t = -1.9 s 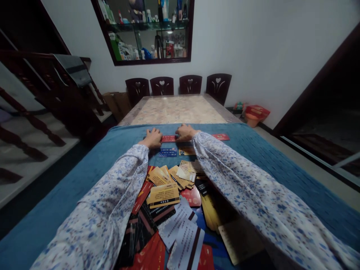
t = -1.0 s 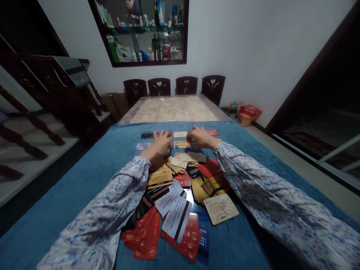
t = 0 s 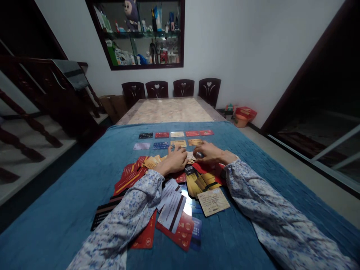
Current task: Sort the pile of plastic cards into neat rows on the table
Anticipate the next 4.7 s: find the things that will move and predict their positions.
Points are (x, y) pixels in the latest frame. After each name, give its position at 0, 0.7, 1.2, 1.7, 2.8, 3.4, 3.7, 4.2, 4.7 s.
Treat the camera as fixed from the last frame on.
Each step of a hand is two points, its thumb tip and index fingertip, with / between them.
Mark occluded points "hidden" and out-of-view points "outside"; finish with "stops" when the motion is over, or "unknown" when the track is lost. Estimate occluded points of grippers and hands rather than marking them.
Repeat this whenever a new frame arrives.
left hand: (188, 159)/(186, 161) (189, 162)/(189, 162) (182, 155)/(188, 156) (179, 154)/(187, 152) (183, 150)/(187, 147) (180, 153)/(186, 147) (178, 156)/(184, 148) stops
right hand: (196, 162)/(195, 159) (202, 159)/(197, 160) (202, 154)/(198, 156) (204, 156)/(200, 156) (193, 146)/(193, 146) (195, 150)/(192, 147) (197, 155)/(192, 147) stops

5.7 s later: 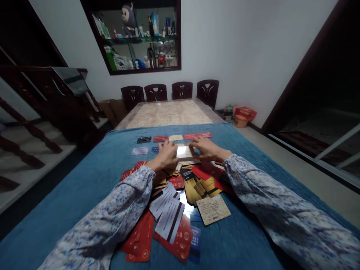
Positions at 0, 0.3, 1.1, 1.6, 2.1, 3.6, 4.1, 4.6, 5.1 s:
cream printed card: (183, 151) (181, 146) (177, 137) stops
left hand: (176, 158)/(178, 154) (173, 153)/(175, 149) (169, 142)/(171, 141) (168, 142)/(170, 142) (168, 142)/(170, 143) (172, 143)/(176, 141) (182, 154)/(187, 149) (202, 175)/(202, 170) (207, 181)/(200, 180)
right hand: (194, 156)/(190, 151) (191, 151)/(189, 148) (185, 141)/(183, 139) (183, 140)/(182, 139) (182, 140)/(181, 139) (188, 139)/(185, 137) (198, 147)/(197, 148) (208, 162)/(207, 162) (213, 174)/(210, 171)

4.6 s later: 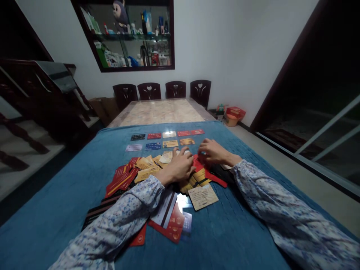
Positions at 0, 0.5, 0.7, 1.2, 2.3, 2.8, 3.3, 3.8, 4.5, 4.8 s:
bright red card with gold emblem: (197, 163) (198, 163) (197, 163) (196, 163) (194, 160) (194, 161) (193, 161) (193, 159) (194, 154) (194, 153)
left hand: (194, 168)/(194, 164) (199, 174)/(192, 173) (198, 173)/(192, 173) (193, 174)/(191, 176) (182, 164)/(184, 167) (182, 160)/(184, 164) (181, 161)/(187, 156) (181, 163)/(185, 157) (186, 161)/(186, 152) (184, 157)/(185, 152)
right hand: (200, 157)/(199, 157) (204, 168)/(201, 165) (204, 170)/(200, 166) (202, 171)/(197, 166) (197, 165)/(197, 166) (198, 160)/(200, 166) (201, 159)/(191, 154) (198, 156)/(191, 152) (199, 152)/(194, 148) (198, 153)/(194, 148)

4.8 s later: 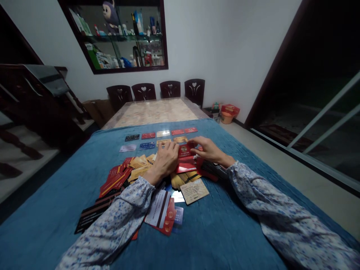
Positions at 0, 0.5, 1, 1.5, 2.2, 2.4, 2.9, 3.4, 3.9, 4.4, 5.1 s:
bright red card with gold emblem: (186, 151) (186, 152) (189, 146) (193, 135) (193, 129) stops
left hand: (177, 154)/(177, 150) (176, 156)/(177, 149) (181, 153)/(181, 145) (186, 143)/(185, 139) (187, 134)/(187, 132) (188, 133)/(187, 132) (186, 133)/(187, 132) (186, 133)/(185, 132) (186, 134)/(187, 132) (187, 132)/(189, 132) (189, 137)/(191, 141)
right hand: (190, 150)/(186, 145) (193, 155)/(185, 145) (195, 150)/(190, 143) (199, 141)/(194, 134) (198, 132)/(196, 130) (197, 132)/(195, 130) (197, 132)/(194, 130) (196, 131)/(193, 130) (196, 130)/(193, 131) (195, 130)/(193, 130) (203, 135)/(200, 137)

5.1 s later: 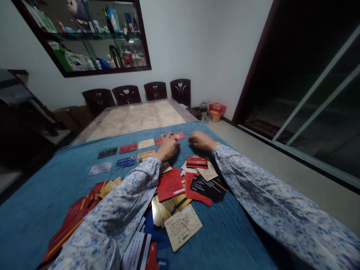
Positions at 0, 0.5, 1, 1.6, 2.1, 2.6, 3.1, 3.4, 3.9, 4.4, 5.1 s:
left hand: (177, 147)/(179, 150) (188, 161)/(190, 160) (188, 167)/(192, 166) (188, 166)/(192, 168) (186, 162)/(194, 160) (184, 161)/(191, 155) (183, 163)/(191, 154) (185, 161)/(190, 153) (185, 160)/(190, 148) (185, 161)/(190, 150) (184, 163)/(188, 157)
right hand: (191, 142)/(189, 145) (197, 151)/(196, 153) (199, 167)/(199, 165) (199, 168)/(199, 166) (204, 161)/(197, 157) (204, 160)/(199, 154) (205, 160)/(198, 153) (204, 162)/(200, 152) stops

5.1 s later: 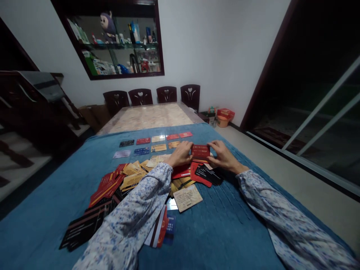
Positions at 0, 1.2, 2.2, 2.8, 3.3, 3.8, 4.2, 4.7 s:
dark red card with black stripe: (201, 151) (174, 152) (149, 146) (144, 143) stops
left hand: (191, 155)/(194, 150) (166, 159)/(168, 153) (141, 152)/(144, 146) (137, 147)/(141, 144) stops
right hand: (208, 157)/(204, 146) (182, 158)/(180, 151) (155, 151)/(155, 145) (150, 146)/(151, 142) stops

